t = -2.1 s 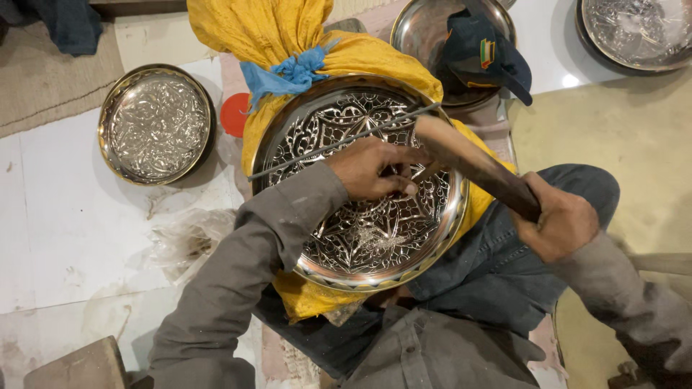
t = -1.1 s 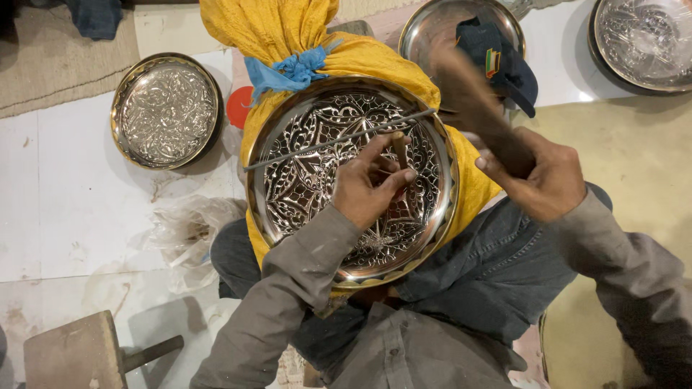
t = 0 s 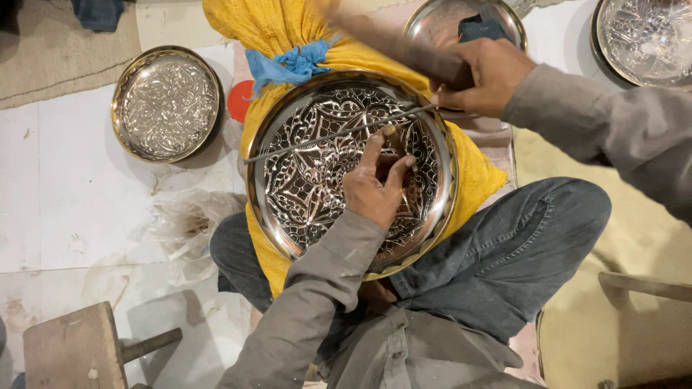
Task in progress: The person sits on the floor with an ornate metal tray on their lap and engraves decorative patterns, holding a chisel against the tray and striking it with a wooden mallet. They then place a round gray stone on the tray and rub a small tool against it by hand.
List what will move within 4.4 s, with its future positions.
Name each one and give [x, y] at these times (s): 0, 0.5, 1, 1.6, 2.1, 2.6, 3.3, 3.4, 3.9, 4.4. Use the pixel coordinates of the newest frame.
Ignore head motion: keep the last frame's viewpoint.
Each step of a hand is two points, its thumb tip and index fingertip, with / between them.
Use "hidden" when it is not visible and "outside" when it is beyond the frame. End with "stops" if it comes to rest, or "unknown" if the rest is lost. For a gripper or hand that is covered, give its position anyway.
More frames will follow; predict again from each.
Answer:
wooden mallet stick: [391, 43] [393, 44] [415, 65] [396, 95] [437, 66] [444, 44] [421, 104] [444, 84] [485, 102] [489, 124]
small metal chisel: [395, 144] [398, 143] [403, 143] [405, 142] [407, 142] [409, 143] [409, 142] [404, 133] [447, 154] [453, 156]
left hand: [409, 160]/[392, 129] [411, 160]/[395, 126] [412, 162]/[399, 128] [411, 163]/[399, 135] [412, 165]/[406, 132] [413, 165]/[405, 132] [414, 163]/[408, 126] [411, 158]/[406, 116] [438, 179]/[450, 141] [446, 181]/[462, 138]
right hand: [435, 101]/[435, 83] [434, 102]/[435, 76] [442, 107]/[433, 75] [451, 117]/[453, 91] [443, 112]/[446, 99] [442, 112]/[444, 96] [477, 135]/[477, 106] [474, 134]/[484, 108] [499, 162]/[520, 132] [514, 171]/[526, 146]

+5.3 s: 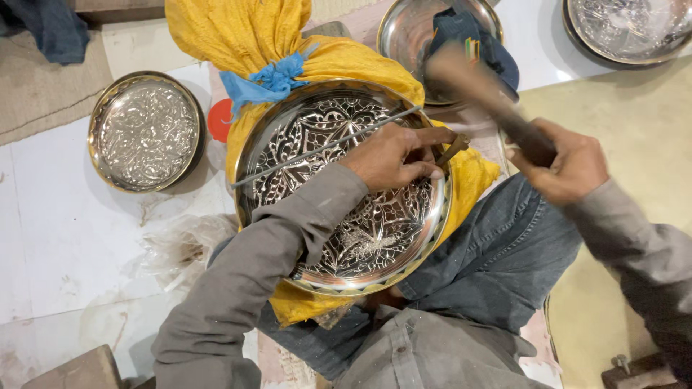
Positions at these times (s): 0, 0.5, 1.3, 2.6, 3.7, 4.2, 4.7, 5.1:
wooden mallet stick: [492, 106] [493, 105] [574, 86] [477, 105] [476, 98] [491, 96] [512, 89] [483, 120]
left hand: [437, 173]/[457, 132] [439, 174]/[463, 129] [441, 173]/[469, 133] [438, 167]/[443, 125] [438, 169]/[452, 128] [438, 170]/[458, 125] [432, 165]/[465, 125] [437, 170]/[459, 128]
right hand: [510, 156]/[517, 141] [506, 157]/[509, 141] [515, 147]/[516, 134] [509, 151]/[517, 126] [502, 145]/[508, 129] [506, 147]/[514, 135] [510, 148]/[516, 139] [513, 157]/[521, 145]

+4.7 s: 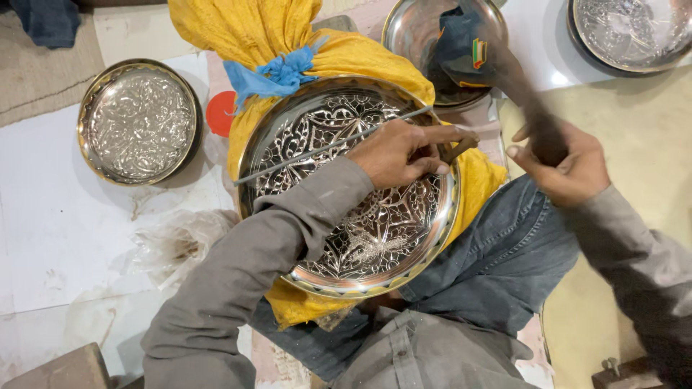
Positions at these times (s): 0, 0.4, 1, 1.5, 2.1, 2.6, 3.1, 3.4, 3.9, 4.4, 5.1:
wooden mallet stick: [519, 92] [488, 122] [582, 84] [593, 81] [516, 116] [440, 94] [453, 78] [411, 123] [470, 76] [430, 56] [483, 28]
small metal chisel: [456, 150] [456, 150] [455, 152] [455, 152] [437, 125] [414, 152] [414, 152] [414, 154] [413, 155] [417, 163] [416, 160]
left hand: [437, 166]/[472, 127] [441, 172]/[465, 129] [437, 172]/[467, 130] [441, 170]/[464, 132] [431, 154]/[445, 106] [423, 175]/[414, 136] [420, 173]/[413, 137] [425, 172]/[416, 146] [418, 175]/[413, 138] [418, 182]/[422, 145] [417, 180]/[420, 144]
right hand: [514, 152]/[521, 142] [516, 160]/[525, 149] [520, 150]/[527, 141] [519, 151]/[526, 148] [504, 175]/[519, 160] [495, 132]/[498, 101] [461, 123]/[460, 97] [477, 136]/[469, 107] [465, 122]/[470, 109] [473, 116]/[473, 91] [468, 115]/[473, 101]

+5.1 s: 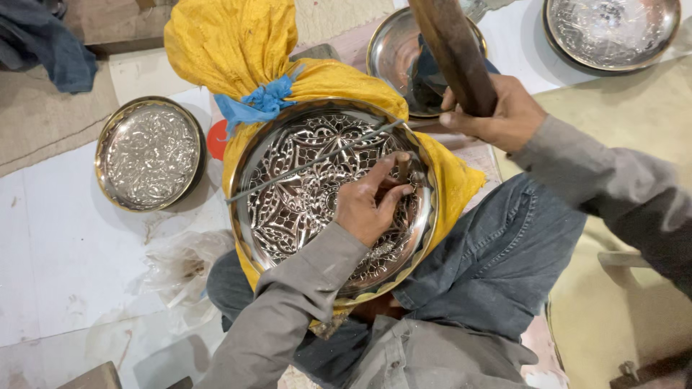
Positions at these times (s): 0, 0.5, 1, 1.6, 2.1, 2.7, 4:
wooden mallet stick: [452, 45] [395, 140] [459, 87] [407, 144] [410, 138] [428, 122] [411, 122]
left hand: [405, 189]/[405, 155] [409, 184]/[399, 157] [408, 188]/[402, 154] [414, 189]/[407, 172] [410, 189]/[408, 161] stops
right hand: [447, 125]/[451, 112] [464, 146]/[445, 123] [454, 138]/[455, 124] [471, 155]/[458, 132] [467, 158]/[455, 131] [467, 160]/[471, 135] [458, 151]/[453, 126]

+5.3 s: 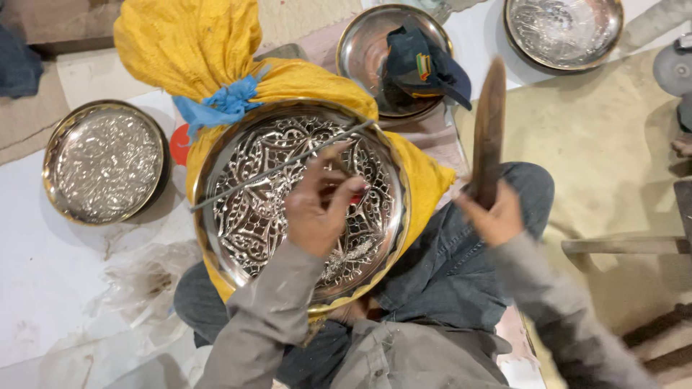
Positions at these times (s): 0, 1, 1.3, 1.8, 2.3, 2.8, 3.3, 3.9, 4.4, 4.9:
wooden mallet stick: [489, 135] [636, 120] [676, 129] [632, 127] [552, 152] hidden hidden hidden hidden hidden
small metal chisel: [341, 168] [272, 167] [276, 166] [293, 162] [318, 157] [285, 159] [268, 161] [274, 165] [278, 165] [286, 157]
round gray stone disc: [674, 69] [674, 69] [674, 69] [674, 69] [674, 69] [674, 69] [674, 69] [674, 69] [550, 92] [548, 99]
left hand: [357, 182]/[344, 147] [301, 175]/[265, 146] [306, 175]/[276, 147] [318, 172]/[296, 146] [331, 177]/[314, 139] [306, 175]/[289, 148] [290, 175]/[275, 155] [294, 173]/[276, 153] [295, 176]/[278, 155] [301, 168]/[282, 146]
right hand: [454, 194]/[465, 177] [620, 124]/[627, 128] [656, 116]/[677, 120] [626, 116]/[637, 120] [548, 163]/[547, 155] [442, 232]/[445, 205] [590, 95]/[583, 99] [544, 107]/[577, 93] [506, 136]/[536, 97] [480, 130]/[530, 88]

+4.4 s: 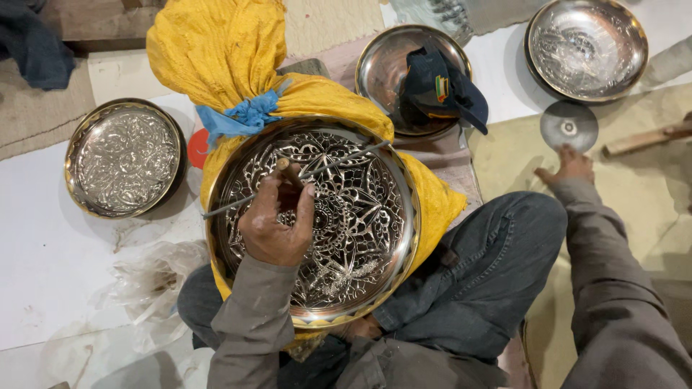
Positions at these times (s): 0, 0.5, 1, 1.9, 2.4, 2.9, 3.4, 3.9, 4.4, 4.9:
small metal chisel: [291, 176] [300, 169] [292, 166] [301, 164] [271, 162] [358, 207] [368, 223] [366, 232] [393, 211] [366, 211]
round gray stone disc: [569, 128] [568, 129] [530, 175] [506, 184] [451, 193] [348, 216] [348, 216] [348, 216] [351, 220] [346, 226]
left hand: [307, 188]/[292, 167] [313, 181]/[297, 158] [308, 177]/[285, 154] [317, 176]/[299, 155] [299, 175]/[283, 153] [360, 235]/[339, 176] [349, 225]/[346, 202] [352, 230]/[354, 216] [373, 254]/[360, 177] [371, 257]/[337, 185]
right hand: [520, 161]/[553, 125] [494, 154]/[548, 116] [499, 190]/[520, 169] [506, 171]/[516, 175] [487, 170]/[500, 153] [387, 215]/[386, 170] [391, 237]/[375, 216] [379, 251]/[369, 227] [398, 217]/[391, 195] [379, 224]/[370, 204]

